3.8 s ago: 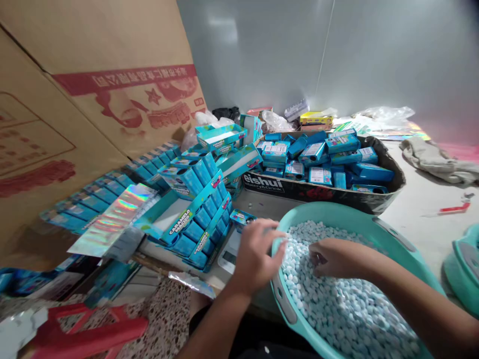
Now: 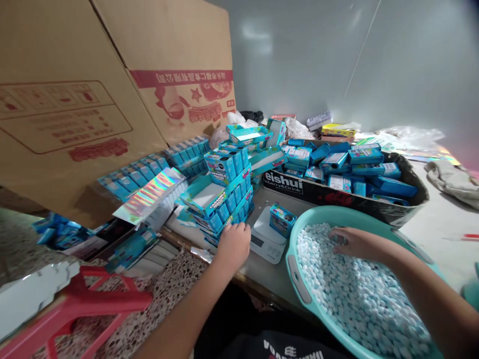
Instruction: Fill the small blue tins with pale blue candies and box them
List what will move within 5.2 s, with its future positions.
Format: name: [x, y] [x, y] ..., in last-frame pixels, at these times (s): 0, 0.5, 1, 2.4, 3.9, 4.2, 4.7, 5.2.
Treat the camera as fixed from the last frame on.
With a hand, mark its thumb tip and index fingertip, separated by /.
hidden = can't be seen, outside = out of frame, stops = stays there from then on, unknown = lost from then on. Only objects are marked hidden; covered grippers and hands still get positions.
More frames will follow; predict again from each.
small blue candy tin: hidden hidden hidden hidden hidden hidden [371, 178] [360, 246]

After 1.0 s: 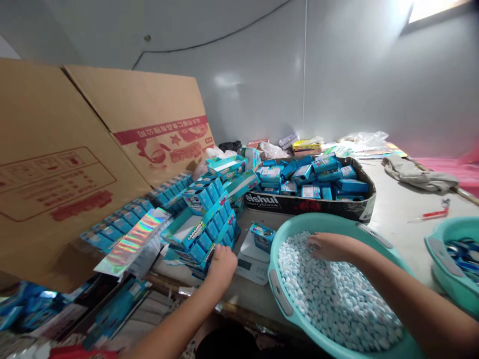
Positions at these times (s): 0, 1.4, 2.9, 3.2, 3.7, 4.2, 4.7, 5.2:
small blue candy tin: [262, 237] hidden hidden hidden hidden hidden [198, 205] [198, 205]
small blue candy tin: hidden hidden hidden hidden [327, 184] [325, 248] [311, 243] [304, 213]

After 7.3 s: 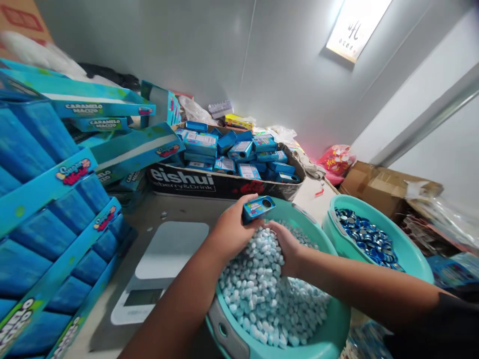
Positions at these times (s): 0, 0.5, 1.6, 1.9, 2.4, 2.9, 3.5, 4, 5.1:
small blue candy tin: [257, 208] [258, 215] [265, 230] [265, 230] [265, 230] [265, 230] [262, 230] [262, 229] [253, 217]
handful of pale blue candies: [266, 245] [292, 226] [295, 205] [289, 212] [293, 207] [289, 208] [284, 208] [277, 208] hidden
left hand: [262, 220]/[259, 197] [258, 226]/[257, 211] [257, 244]/[270, 225] [257, 245]/[271, 225] [258, 244]/[271, 224] [258, 244]/[271, 226] [259, 243]/[271, 227] [259, 242]/[271, 227] [255, 228]/[260, 212]
right hand: [260, 226]/[247, 235] [291, 205]/[283, 203] [299, 190]/[297, 189] [295, 193]/[295, 196] [300, 191]/[297, 195] [295, 191]/[294, 196] [292, 190]/[290, 197] [292, 190]/[294, 205] [261, 212]/[256, 209]

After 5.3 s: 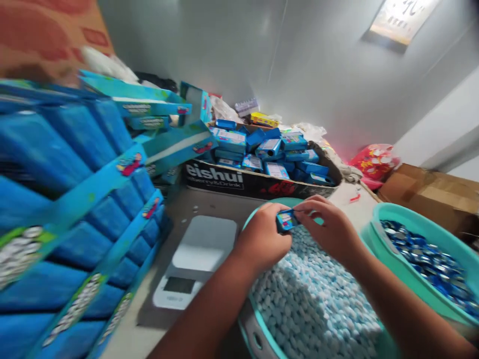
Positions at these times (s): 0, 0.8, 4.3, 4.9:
small blue candy tin: [287, 220] [276, 201] [281, 212] [278, 212]
left hand: [286, 232]/[294, 213] [287, 212]/[277, 191] [291, 225]/[284, 203] [288, 225]/[281, 201]
right hand: [298, 213]/[293, 213] [309, 201]/[304, 198] unknown

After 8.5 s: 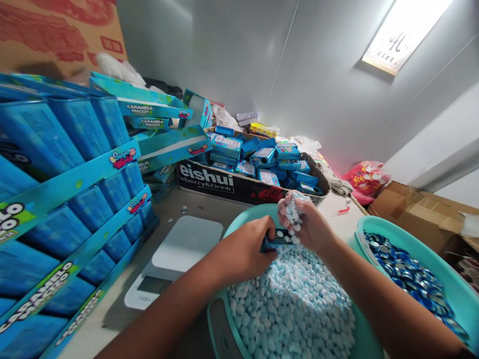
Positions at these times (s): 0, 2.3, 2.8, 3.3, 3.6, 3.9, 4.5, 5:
small blue candy tin: [269, 242] hidden hidden [263, 228] [263, 226] [251, 219] [184, 221] [184, 226]

